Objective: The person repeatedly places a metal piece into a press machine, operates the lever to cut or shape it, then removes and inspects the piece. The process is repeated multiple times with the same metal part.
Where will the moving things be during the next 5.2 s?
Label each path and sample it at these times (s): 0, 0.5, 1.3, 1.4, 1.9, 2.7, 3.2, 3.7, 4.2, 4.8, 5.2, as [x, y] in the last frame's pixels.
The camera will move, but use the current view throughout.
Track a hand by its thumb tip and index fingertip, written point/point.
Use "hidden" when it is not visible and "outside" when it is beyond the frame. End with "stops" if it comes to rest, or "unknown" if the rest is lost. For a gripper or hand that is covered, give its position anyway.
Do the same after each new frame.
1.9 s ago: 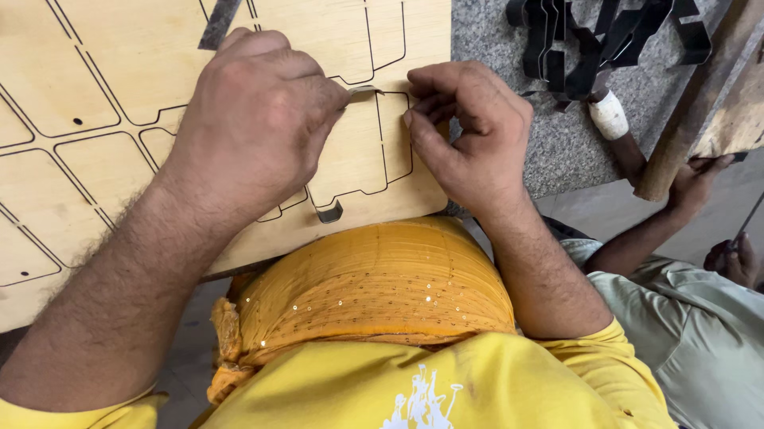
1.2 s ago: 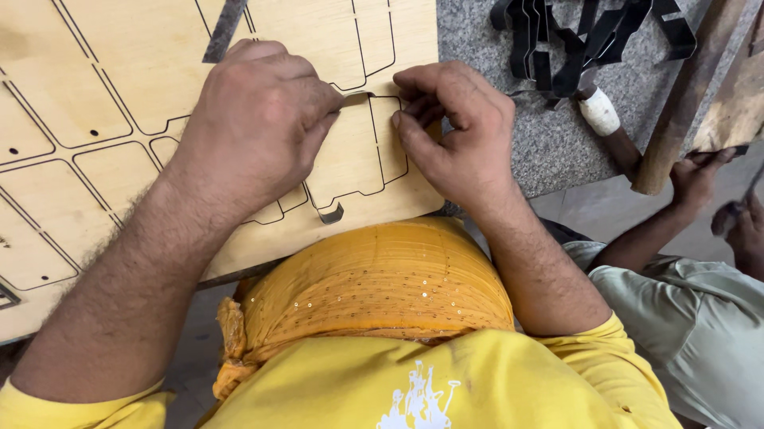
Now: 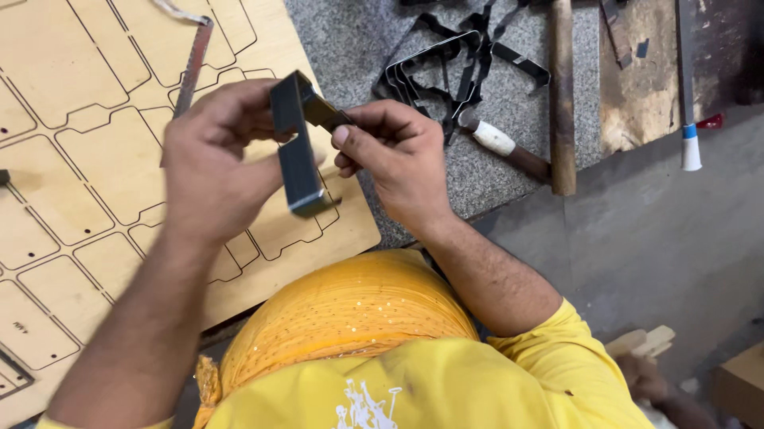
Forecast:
bent dark steel strip: [294, 129] [442, 155] outside outside outside outside outside outside [447, 193] [242, 172] [245, 174]
left hand: [305, 144]/[284, 92] [454, 107]/[466, 113] outside outside outside outside outside outside/[761, 41] [424, 225]/[412, 215] [247, 202]/[244, 203] [253, 205]/[246, 204]
right hand: [345, 131]/[340, 118] [510, 141]/[523, 133] outside outside outside outside outside outside [472, 179]/[477, 164] [354, 161]/[344, 145] [319, 140]/[308, 130]

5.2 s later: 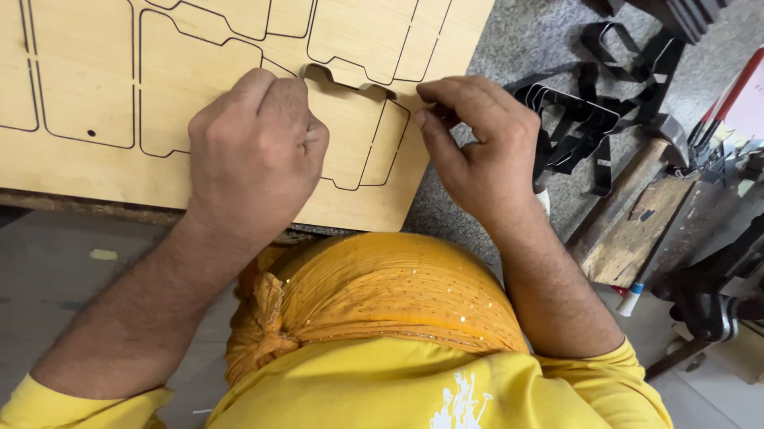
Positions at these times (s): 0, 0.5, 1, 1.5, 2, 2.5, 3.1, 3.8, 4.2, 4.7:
bent dark steel strip: [315, 75] [316, 78] [312, 81] [310, 82] [356, 95] [376, 95] [376, 93] [377, 95] [374, 96] [304, 104]
left hand: [293, 114]/[291, 108] [290, 117]/[291, 112] [288, 111]/[287, 111] [287, 111]/[289, 109] [338, 110]/[342, 77] [359, 98]/[355, 98] [366, 92]/[364, 91] [362, 97]/[366, 93] [357, 102]/[355, 99] [341, 116]/[334, 47]
right hand: [421, 106]/[422, 88] [394, 88]/[394, 80] [385, 89]/[390, 83] [381, 93]/[390, 86] [380, 92]/[387, 84] [440, 94]/[435, 92] [420, 182]/[415, 162] [409, 171]/[405, 154] stops

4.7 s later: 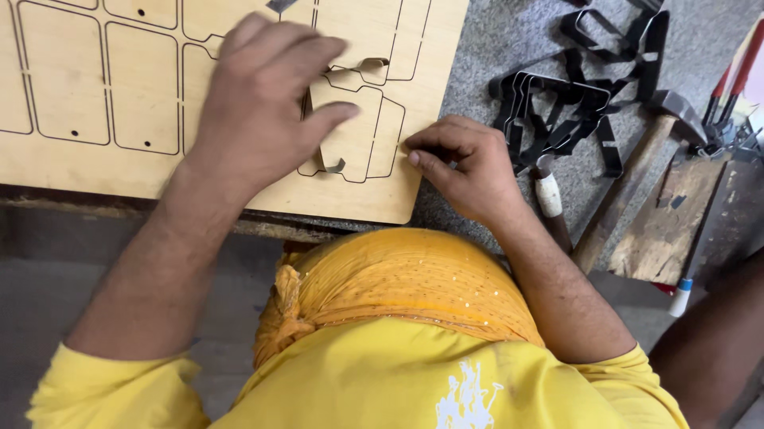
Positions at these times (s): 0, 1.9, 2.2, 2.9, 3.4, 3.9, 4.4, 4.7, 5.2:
bent dark steel strip: hidden hidden [542, 130] [325, 119] [318, 92] stops
right hand: [413, 156]/[410, 143] [511, 180]/[525, 175] [540, 131]/[552, 135] [347, 132]/[331, 114] [370, 204]/[374, 194] [378, 193]/[381, 186] stops

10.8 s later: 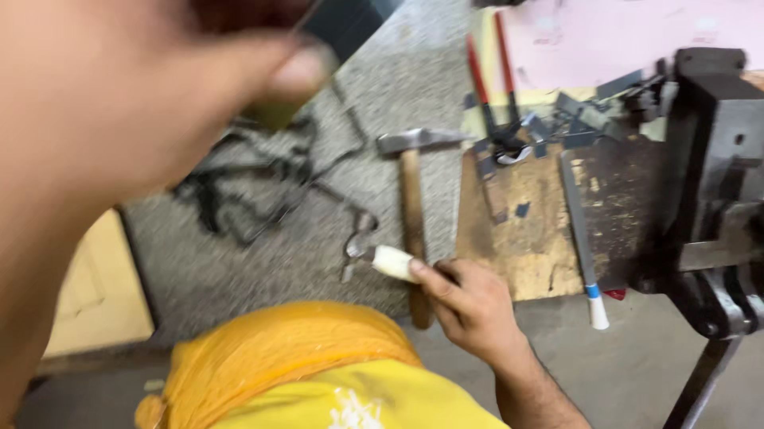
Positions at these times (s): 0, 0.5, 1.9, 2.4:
bent dark steel strip: [340, 30] outside outside outside
small hammer with white-taped handle: [394, 262] [303, 289] [251, 292] [251, 292]
left hand: [293, 66]/[275, 20] outside outside outside
right hand: [437, 292]/[421, 266] [323, 308]/[320, 285] [65, 336]/[55, 324] [48, 338]/[36, 318]

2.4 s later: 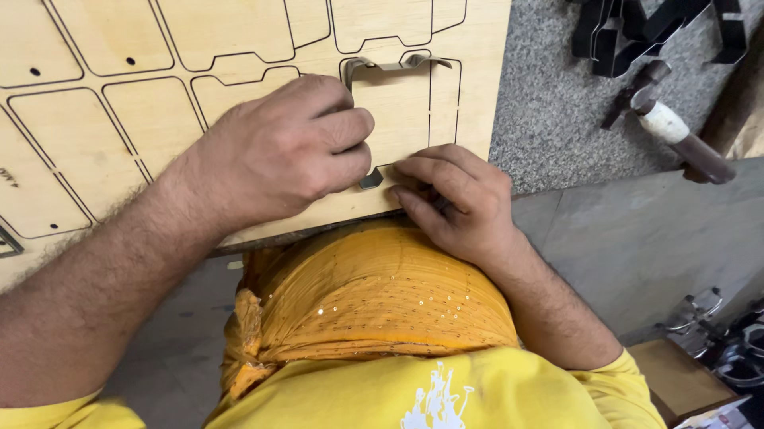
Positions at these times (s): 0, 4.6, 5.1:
bent dark steel strip: [350, 75] hidden [739, 61]
small hammer with white-taped handle: [664, 123] outside [677, 147]
right hand: [394, 189]/[400, 164] outside [695, 178]/[713, 147]

